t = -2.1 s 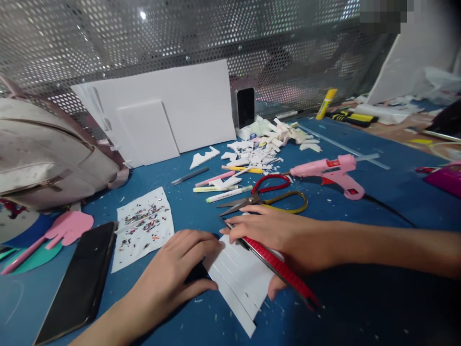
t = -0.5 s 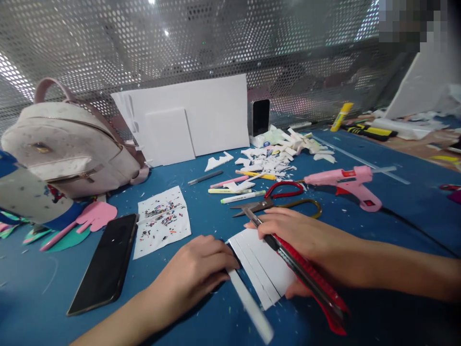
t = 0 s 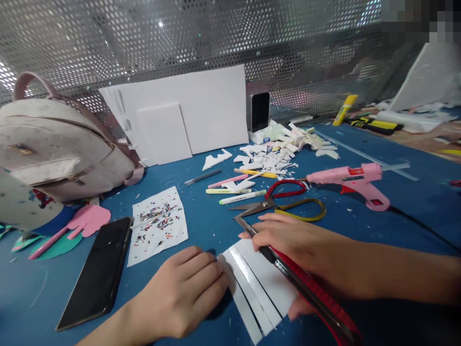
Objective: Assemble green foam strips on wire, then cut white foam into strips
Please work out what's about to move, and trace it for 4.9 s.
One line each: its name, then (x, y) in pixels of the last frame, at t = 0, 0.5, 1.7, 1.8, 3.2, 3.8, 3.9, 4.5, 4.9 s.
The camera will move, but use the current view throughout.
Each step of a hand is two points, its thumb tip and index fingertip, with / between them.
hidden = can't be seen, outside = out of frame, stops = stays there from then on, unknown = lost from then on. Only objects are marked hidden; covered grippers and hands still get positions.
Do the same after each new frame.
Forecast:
red utility knife: (297, 280) (284, 275) (276, 271) (277, 271) (282, 271) (231, 205) (224, 203) (242, 216) (305, 279)
white foam rectangle: (272, 277) (264, 278) (263, 274) (265, 274) (265, 273) (215, 199) (211, 195) (217, 196) (217, 196)
white foam strip: (242, 306) (240, 307) (235, 312) (234, 311) (236, 306) (236, 306) (236, 306) (239, 300) (233, 293)
white foam strip: (248, 293) (243, 293) (241, 301) (241, 301) (244, 299) (244, 299) (244, 299) (244, 292) (233, 281)
white foam strip: (254, 287) (254, 287) (254, 287) (254, 287) (254, 287) (254, 287) (254, 287) (249, 293) (233, 274)
white foam strip: (259, 283) (259, 283) (259, 283) (259, 283) (259, 283) (259, 283) (259, 283) (254, 287) (234, 263)
left hand: (222, 288)/(230, 279) (220, 287)/(229, 283) (220, 297)/(244, 284) (221, 297)/(244, 284) (226, 295)/(245, 286) (225, 295)/(252, 286) (224, 296)/(253, 286) (225, 307)/(256, 269) (213, 303)/(228, 250)
right hand: (287, 310)/(252, 252) (281, 324)/(246, 256) (273, 325)/(245, 256) (270, 319)/(243, 255) (283, 327)/(247, 256) (214, 226)/(212, 187) (210, 221)/(207, 186) (218, 229)/(216, 191) (272, 294)/(254, 239)

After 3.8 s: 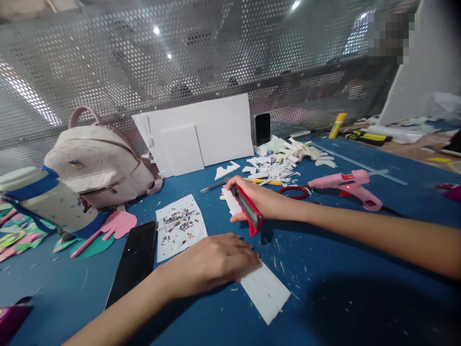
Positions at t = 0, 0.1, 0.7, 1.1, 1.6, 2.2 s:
red utility knife: (246, 207) (239, 205) (258, 213) (312, 261) (300, 277) (301, 261)
white foam strip: (256, 300) (256, 300) (257, 292) (251, 287) (258, 287) (266, 281)
white foam strip: (261, 294) (261, 294) (261, 286) (250, 278) (254, 278) (259, 274)
white foam strip: (267, 288) (267, 288) (265, 281) (250, 268) (251, 269) (253, 263)
white foam strip: (272, 283) (272, 283) (270, 277) (250, 258) (247, 260) (250, 257)
left hand: (248, 275)/(270, 268) (248, 276)/(270, 267) (248, 286)/(272, 255) (237, 288)/(247, 241) (248, 293)/(247, 246) (265, 305)/(273, 283)
right hand: (233, 224)/(229, 192) (229, 220)/(225, 191) (238, 224)/(235, 194) (286, 275)/(268, 233) (284, 287)/(261, 253) (281, 270)/(262, 250)

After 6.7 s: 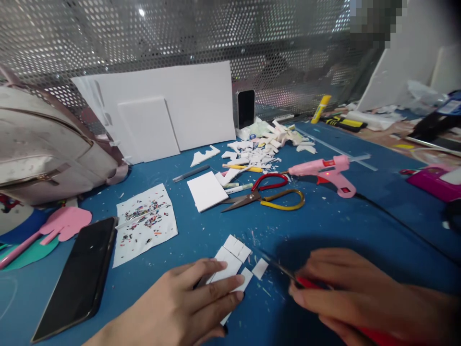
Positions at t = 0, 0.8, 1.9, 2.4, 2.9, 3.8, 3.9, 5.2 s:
red utility knife: hidden (264, 252) (249, 127) (270, 209) (293, 255) hidden hidden hidden
white foam strip: (242, 284) (242, 284) (242, 284) (230, 293) (234, 298) (227, 282) (227, 280) (230, 278)
white foam strip: (230, 269) (230, 269) (230, 269) (220, 281) (229, 290) (226, 273) (226, 271) (229, 267)
white foam strip: (224, 263) (224, 263) (224, 263) (213, 279) (224, 283) (225, 264) (225, 262) (228, 258)
white foam strip: (219, 257) (219, 257) (219, 257) (203, 280) (218, 275) (223, 253) (223, 251) (225, 249)
left hand: (229, 336)/(241, 295) (224, 319)/(235, 297) (219, 337)/(237, 304) (218, 337)/(233, 298) (225, 311)/(218, 258) (208, 279)/(208, 237) (212, 280)/(205, 234) (204, 269)/(220, 258)

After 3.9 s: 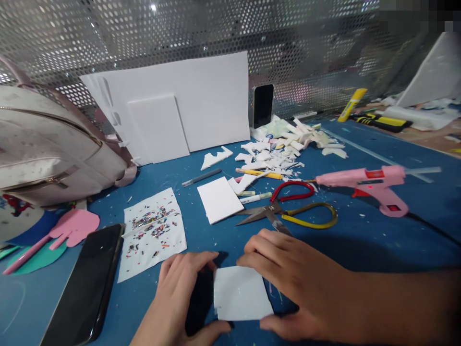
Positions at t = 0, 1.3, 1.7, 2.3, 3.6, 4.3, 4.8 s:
white foam strip: (244, 313) (247, 313) hidden hidden (244, 331) (230, 318) (223, 318)
white foam strip: (242, 300) (246, 298) hidden hidden (258, 330) (246, 304) (237, 307)
white foam strip: (240, 286) (244, 284) (247, 289) hidden (266, 315) (255, 298) (247, 303)
white foam strip: (238, 273) (240, 270) (241, 276) hidden (264, 287) (260, 283) (254, 279)
left hand: (227, 312)/(218, 258) (217, 301)/(237, 290) unknown
right hand: (262, 332)/(240, 270) (256, 336)/(245, 273) (260, 333)/(252, 285) (260, 322)/(243, 268) outside/(238, 280) outside/(236, 266) (259, 315)/(232, 249)

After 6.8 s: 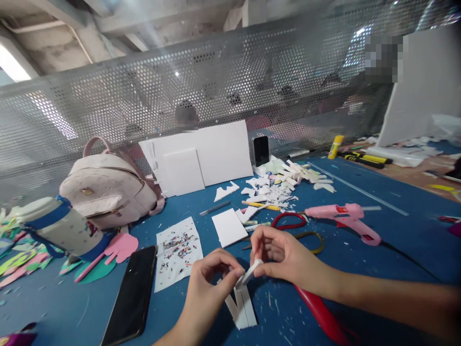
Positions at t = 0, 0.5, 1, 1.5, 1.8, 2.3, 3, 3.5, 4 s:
white foam strip: (241, 308) (241, 308) (241, 308) (241, 308) (241, 308) (241, 308) (239, 292) (242, 303) (248, 310)
white foam strip: (249, 306) (249, 306) (249, 306) (249, 306) (249, 306) (249, 306) (246, 289) (248, 300) (255, 308)
white foam strip: (249, 274) (250, 280) (250, 286) (255, 292) (254, 294) (263, 288) stops
left hand: (242, 266)/(243, 275) (253, 274)/(249, 279) (243, 230)/(243, 235) (269, 186)/(273, 184) (251, 208)/(257, 207) (221, 288)/(225, 269) (228, 263)/(228, 269) (230, 264)/(228, 284) (218, 244)/(218, 264)
right hand: (252, 277)/(257, 253) (253, 279)/(260, 257) (255, 286)/(261, 264) (259, 293)/(264, 269) (256, 291)/(256, 266) (255, 267)/(247, 264) (253, 326)/(228, 261) (258, 331)/(235, 265) outside/(246, 273)

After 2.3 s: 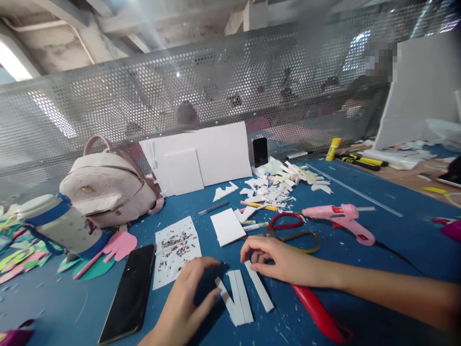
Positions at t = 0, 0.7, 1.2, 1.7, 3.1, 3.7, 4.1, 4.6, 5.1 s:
white foam strip: (237, 297) (236, 289) (238, 299) (244, 305) (239, 291) (236, 294) (236, 294) (235, 293) (228, 292)
white foam strip: (244, 295) (242, 286) (244, 296) (250, 303) (245, 289) (242, 291) (243, 291) (243, 290) (247, 287)
left hand: (218, 286)/(222, 268) (225, 261)/(225, 268) (227, 261)/(226, 281) (216, 242)/(216, 262) (224, 273)/(223, 250) (229, 320)/(220, 252) (234, 315)/(226, 252) (236, 317)/(223, 257) (230, 314)/(218, 257)
right hand: (252, 266)/(244, 263) (249, 322)/(226, 259) (254, 327)/(232, 262) (258, 345)/(242, 270) (253, 315)/(228, 265) (248, 320)/(224, 265) (250, 319)/(228, 266) (257, 320)/(232, 266) (259, 327)/(236, 263)

